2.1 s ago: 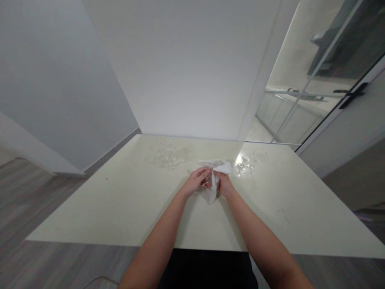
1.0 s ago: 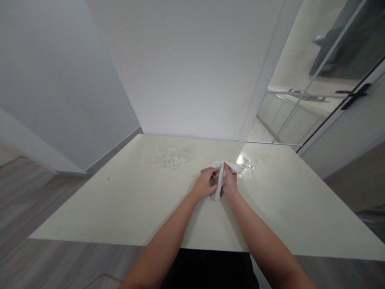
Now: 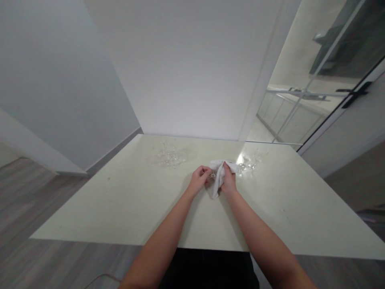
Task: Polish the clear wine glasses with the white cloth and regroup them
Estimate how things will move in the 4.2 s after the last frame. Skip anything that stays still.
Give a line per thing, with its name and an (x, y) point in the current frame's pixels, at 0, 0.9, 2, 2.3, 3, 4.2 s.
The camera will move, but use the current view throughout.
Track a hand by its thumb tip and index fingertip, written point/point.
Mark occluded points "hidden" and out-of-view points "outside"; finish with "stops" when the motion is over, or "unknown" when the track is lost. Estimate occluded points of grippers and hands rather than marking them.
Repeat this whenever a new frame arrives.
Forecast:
white cloth: (219, 177) (218, 178) (212, 177) (213, 177) (212, 180) (211, 181)
clear wine glass: (214, 175) (211, 175) (205, 172) (203, 171) (205, 171) (206, 173)
left hand: (211, 171)/(210, 172) (207, 169)/(209, 172) (187, 162)/(189, 166) (184, 162)/(185, 165) (195, 164)/(197, 169) (196, 166)/(196, 168)
right hand: (224, 164)/(224, 164) (219, 166)/(219, 166) (226, 165)/(215, 165) (221, 165)/(213, 165) (216, 167)/(212, 167) (215, 167)/(210, 168)

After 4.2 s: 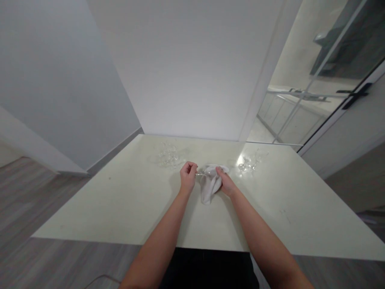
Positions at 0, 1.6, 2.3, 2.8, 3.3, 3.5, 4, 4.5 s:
white cloth: (211, 181) (214, 176) (210, 189) (206, 176) (213, 190) (207, 180) (206, 182) (213, 177)
clear wine glass: (206, 173) (214, 167) (205, 173) (194, 170) (203, 170) (200, 169) (200, 170) (191, 165)
left hand: (197, 165)/(196, 168) (211, 169)/(208, 172) (205, 170)/(206, 163) (192, 162)/(188, 157) (199, 166)/(204, 159) (203, 165)/(200, 158) (205, 168)/(201, 162) (188, 161)/(185, 156)
right hand: (216, 167)/(211, 168) (218, 166)/(213, 165) (217, 167)/(202, 173) (212, 172)/(203, 172) (208, 183)/(207, 179) (206, 183)/(207, 175) (205, 182)/(206, 176) (219, 166)/(216, 166)

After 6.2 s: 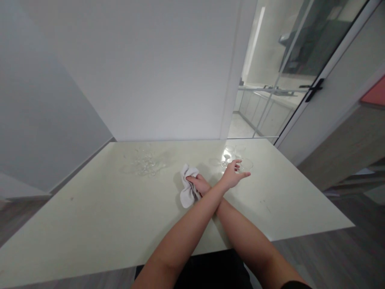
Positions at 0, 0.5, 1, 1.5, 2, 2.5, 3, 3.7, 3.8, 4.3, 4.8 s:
white cloth: (189, 187) (189, 187) (189, 187) (189, 187) (190, 185) (191, 184) (194, 169) (195, 180) (196, 180) (197, 179) (200, 179)
clear wine glass: (242, 167) (241, 167) (236, 181) (237, 181) (238, 180) (238, 179) (238, 167) stops
clear wine glass: hidden hidden hidden hidden hidden hidden (146, 168) (146, 168) (146, 168) (148, 168) (193, 177)
left hand: (250, 173)/(242, 162) (249, 173)/(239, 162) (248, 195)/(242, 187) (246, 196)/(244, 185) (248, 195)/(245, 180) (248, 195)/(246, 180) (206, 174)/(205, 165) (158, 162)/(146, 161) (152, 164)/(136, 165) (158, 165)/(147, 165) (195, 182)/(196, 175)

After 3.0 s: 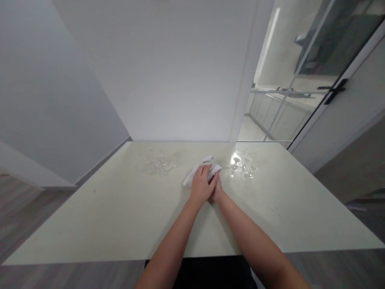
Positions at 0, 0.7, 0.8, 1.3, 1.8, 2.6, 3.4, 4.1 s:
white cloth: (203, 170) (204, 181) (205, 181) (205, 180) (209, 180) (211, 180) (210, 181) (206, 182)
clear wine glass: (162, 166) (162, 166) (162, 166) (160, 167) (202, 178) (204, 177) (203, 177) (199, 177)
left hand: (216, 175)/(214, 167) (170, 162)/(159, 160) (164, 163)/(150, 163) (169, 164)/(159, 164) (204, 183)/(205, 176) (206, 184)/(203, 182) (202, 175)/(200, 179) (193, 169)/(196, 177)

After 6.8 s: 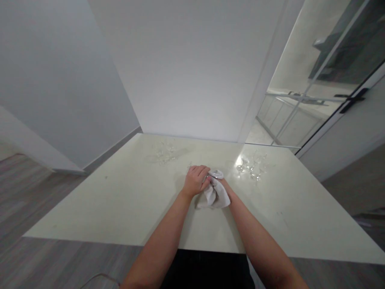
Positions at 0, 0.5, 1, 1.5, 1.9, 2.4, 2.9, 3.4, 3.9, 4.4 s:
white cloth: (214, 191) (212, 190) (212, 190) (212, 185) (209, 183) (208, 190) (207, 191) (205, 192) (205, 194) (205, 190)
clear wine glass: (205, 176) (207, 177) (206, 176) (203, 172) (199, 165) (204, 171) (203, 171) (202, 171) (201, 170) (199, 168)
left hand: (210, 177)/(211, 171) (213, 184)/(211, 175) (214, 182)/(209, 175) (205, 172)/(203, 168) (205, 169)/(197, 161) (209, 172)/(208, 168) (208, 171)/(204, 163) (206, 169)/(204, 164) (207, 169)/(203, 165) (201, 165)/(199, 159)
right hand: (208, 176)/(208, 178) (208, 178)/(209, 178) (208, 181)/(208, 179) (212, 175)/(210, 173) (200, 184)/(202, 169) (202, 182)/(200, 176) (202, 182)/(200, 178) (201, 183)/(199, 178) (200, 181)/(198, 174) (202, 178)/(200, 175)

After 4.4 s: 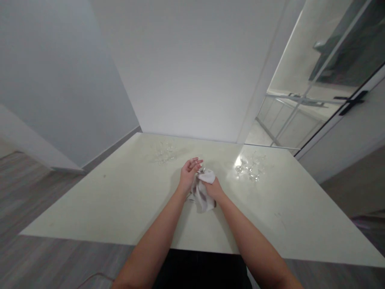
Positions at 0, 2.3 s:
white cloth: (203, 190) (195, 187)
clear wine glass: (198, 169) (241, 180)
left hand: (199, 165)/(198, 160) (249, 189)/(241, 181)
right hand: (201, 178)/(198, 176) (199, 185)/(199, 185)

